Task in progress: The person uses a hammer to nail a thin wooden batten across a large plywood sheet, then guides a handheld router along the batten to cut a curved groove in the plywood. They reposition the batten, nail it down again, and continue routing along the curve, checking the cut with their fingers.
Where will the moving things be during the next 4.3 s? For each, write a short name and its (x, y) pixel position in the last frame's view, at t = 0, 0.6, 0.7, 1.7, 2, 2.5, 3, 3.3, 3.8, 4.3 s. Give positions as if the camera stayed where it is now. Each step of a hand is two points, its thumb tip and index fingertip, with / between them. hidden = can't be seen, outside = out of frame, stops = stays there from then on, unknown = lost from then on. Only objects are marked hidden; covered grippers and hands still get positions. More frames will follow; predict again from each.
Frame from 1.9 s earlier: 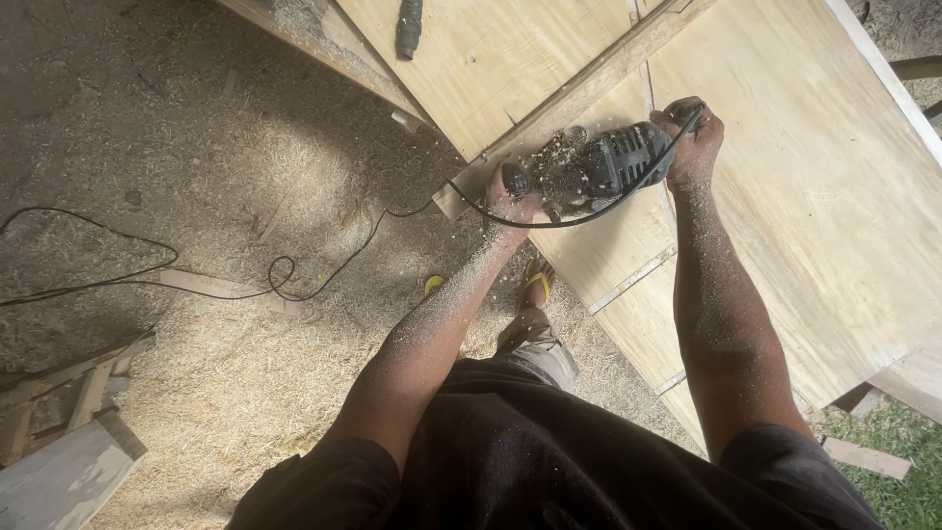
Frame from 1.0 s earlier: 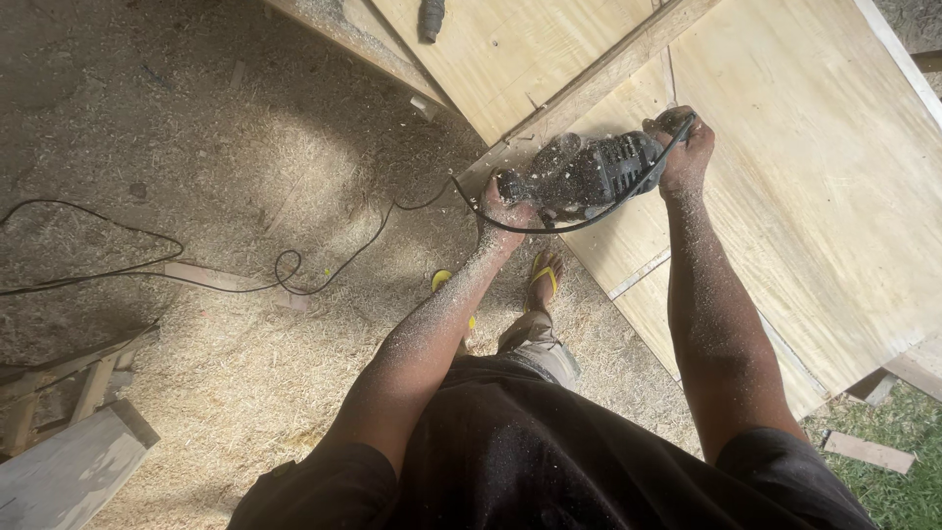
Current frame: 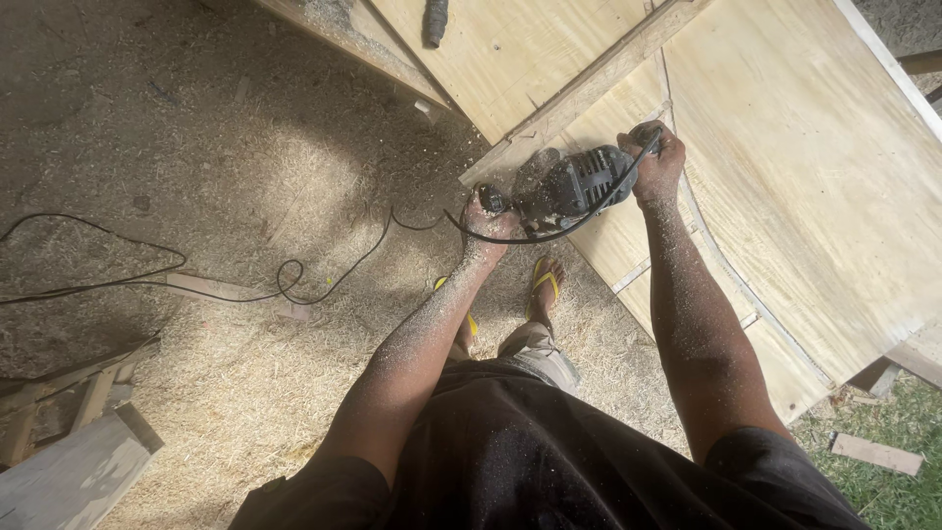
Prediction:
green and black handheld router: (571, 185) (537, 206) (528, 213) (420, 251) (369, 169) (303, 7) outside outside outside outside
left hand: (518, 210)/(501, 188) (494, 225)/(480, 211) (484, 231)/(471, 218) (389, 239)/(374, 229) (347, 148)/(336, 139) (280, 2)/outside outside outside outside outside
right hand: (619, 137)/(631, 139) (594, 160)/(601, 158) (584, 169)/(591, 167) (464, 202)/(487, 207) (421, 121)/(449, 141) (372, 0)/(399, 19) outside outside outside outside

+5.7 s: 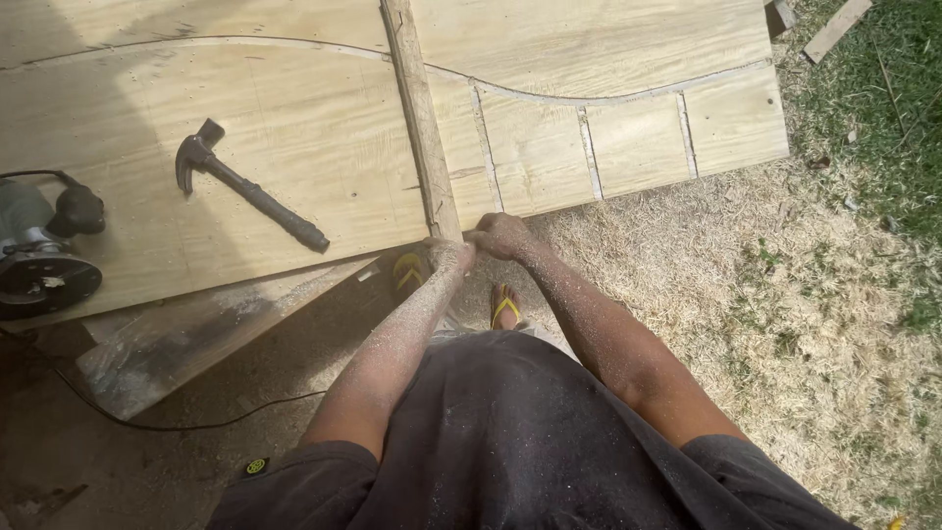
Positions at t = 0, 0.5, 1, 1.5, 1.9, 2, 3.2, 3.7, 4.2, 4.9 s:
claw hammer with dark handle: (247, 188) (247, 188) (247, 188) (247, 188) (247, 188) (247, 188) (247, 188) (247, 188) (256, 179) (310, 214)
thin wooden batten: (422, 125) (422, 125) (422, 125) (422, 125) (422, 125) (418, 111) (407, 124) (314, 159) (192, 229) (213, 252)
left hand: (481, 228)/(425, 233) (484, 226)/(460, 214) (468, 187)/(461, 128) (471, 195)/(459, 133) (462, 220)/(432, 178) (461, 234)/(421, 209) (460, 244)/(459, 231) (396, 274)/(394, 256) (308, 331)/(312, 299) (317, 319)/(331, 313)
right hand: (462, 234)/(478, 235) (477, 159)/(484, 112) (475, 137)/(467, 88) (482, 156)/(518, 110) (466, 215)/(470, 166) (461, 226)/(455, 179) (480, 232)/(453, 190) (414, 240)/(410, 221) (337, 225)/(285, 210) (328, 250)/(327, 242)

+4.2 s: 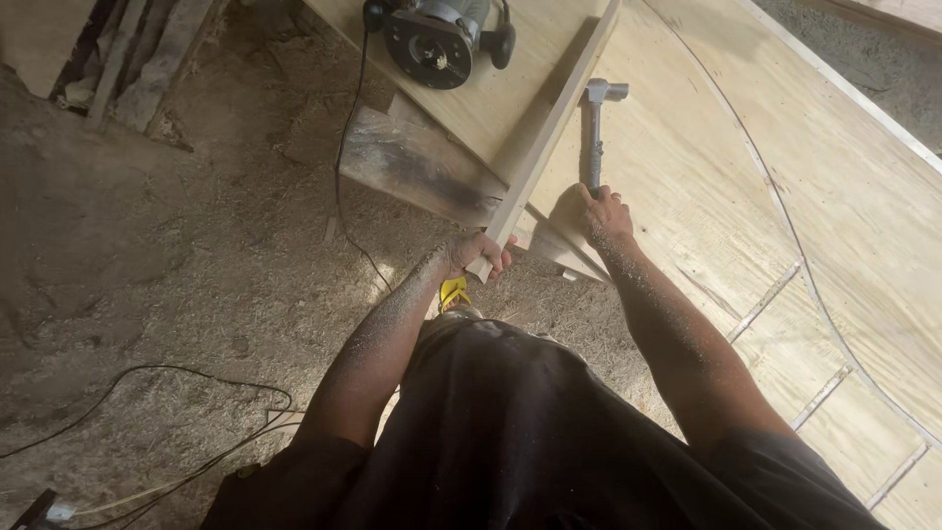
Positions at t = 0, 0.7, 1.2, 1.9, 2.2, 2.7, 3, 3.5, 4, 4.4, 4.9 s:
claw hammer with dark handle: (596, 144) (593, 201) (600, 215) (527, 355) (491, 405) (515, 407) (506, 397) (527, 285) (528, 246) (532, 250) (653, 309)
thin wooden batten: (551, 132) (540, 156) (521, 187) (466, 270) (467, 275) (468, 278) (474, 282) (457, 307) (458, 304) (459, 298) (561, 242)
left hand: (497, 262)/(514, 244) (513, 263)/(514, 268) (513, 310)/(500, 289) (472, 370)/(453, 348) (470, 380)/(449, 356) (471, 372)/(469, 355) (478, 398)/(456, 373) (453, 427)/(428, 401) (456, 431)/(436, 406) (454, 426)/(432, 400) (507, 356)/(504, 321)
right hand: (591, 226)/(575, 177) (566, 232)/(567, 225) (586, 236)/(595, 243) (520, 382)/(531, 376) (494, 409)/(515, 414) (518, 425)/(525, 413) (519, 401)/(532, 409) (520, 280)/(536, 300) (526, 265)/(523, 261) (527, 254)/(532, 271) (653, 311)/(640, 332)

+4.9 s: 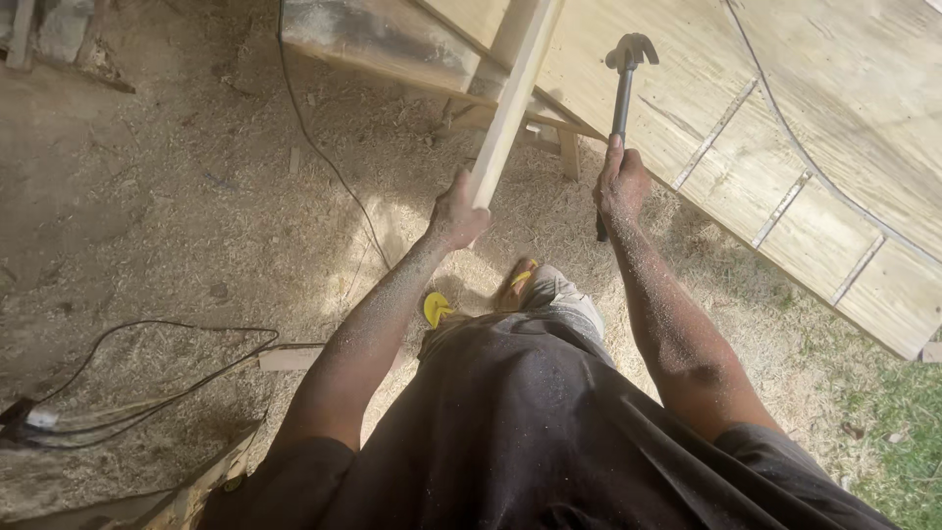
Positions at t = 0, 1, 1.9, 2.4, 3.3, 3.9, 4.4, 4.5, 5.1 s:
claw hammer with dark handle: (618, 130) (666, 105) (636, 106) (631, 109) (631, 114) (630, 115) (629, 111) (626, 110) (617, 119)
thin wooden batten: (521, 81) (630, 10) (617, 11) (610, 13) (601, 27) stops
left hand: (483, 215)/(476, 181) (575, 115)/(555, 79) (561, 112)/(547, 75) (561, 113)/(546, 77) (551, 126)/(541, 82) (550, 127)/(539, 83) (556, 123)/(538, 81) (562, 118)/(542, 77) (560, 115)/(544, 79)
right hand: (618, 136)/(610, 168) (665, 111)/(657, 140) (634, 104)/(625, 134) (629, 108)/(621, 136) (628, 115)/(622, 135) (628, 118)/(620, 141) (626, 112)/(618, 138) (624, 113)/(614, 144) (615, 118)/(609, 148)

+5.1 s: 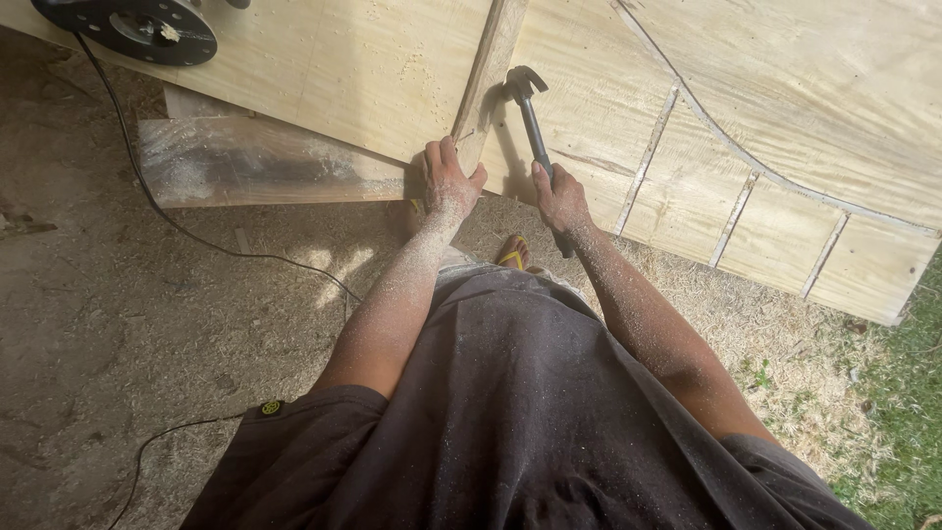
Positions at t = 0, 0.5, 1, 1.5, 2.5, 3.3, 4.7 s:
claw hammer with dark handle: (540, 156) (549, 163) (528, 175) (576, 162) (560, 182) (566, 179) (568, 175)
left hand: (480, 168)/(450, 136) (483, 164)/(446, 129) (483, 162)/(448, 127) (481, 167)/(449, 134) (479, 169)/(449, 135) (478, 171)/(448, 136) (489, 94)/(474, 53)
right hand: (537, 163)/(542, 183) (554, 173)/(553, 194) (531, 185)/(548, 200) (578, 170)/(574, 199) (561, 184)/(557, 211) (569, 182)/(557, 214) (571, 178)/(563, 211)

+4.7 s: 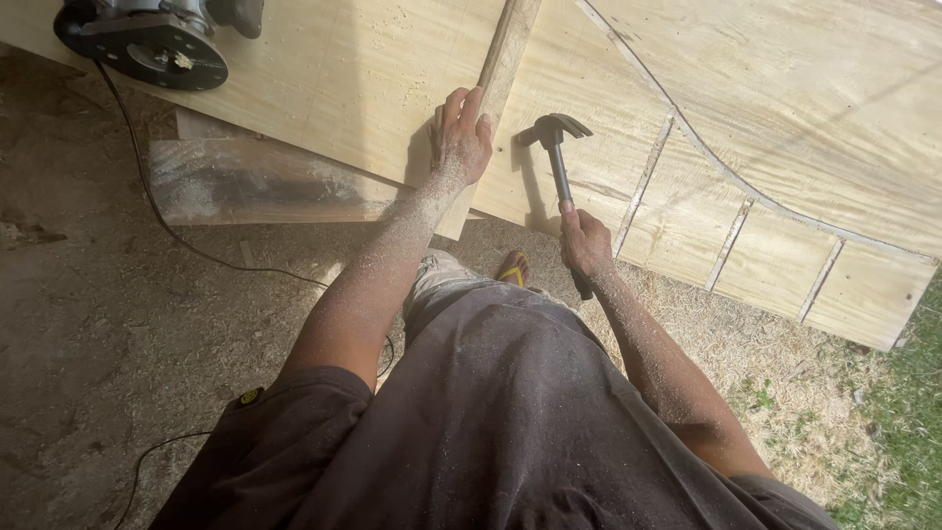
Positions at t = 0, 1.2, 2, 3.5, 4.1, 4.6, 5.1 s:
green and black handheld router: (150, 26) (150, 26) (150, 26) (277, 43) (378, 158) (550, 256) (569, 215)
claw hammer with dark handle: (565, 199) (583, 9) (571, 81) (382, 40) stops
thin wooden batten: (497, 77) (505, 58) (503, 60) (506, 47) stops
left hand: (490, 119)/(476, 79) (505, 76)/(515, 56) (475, 111)/(475, 95) (142, 25)/(168, 44) (299, 180)/(287, 143) (486, 274)/(486, 257) (512, 239)/(513, 218)
right hand: (569, 201)/(561, 232) (577, 27)/(586, 57) (566, 93)/(572, 129) (279, 22)/(292, 42) (401, 153)/(413, 90) (616, 269)/(632, 260) (635, 192)/(644, 184)

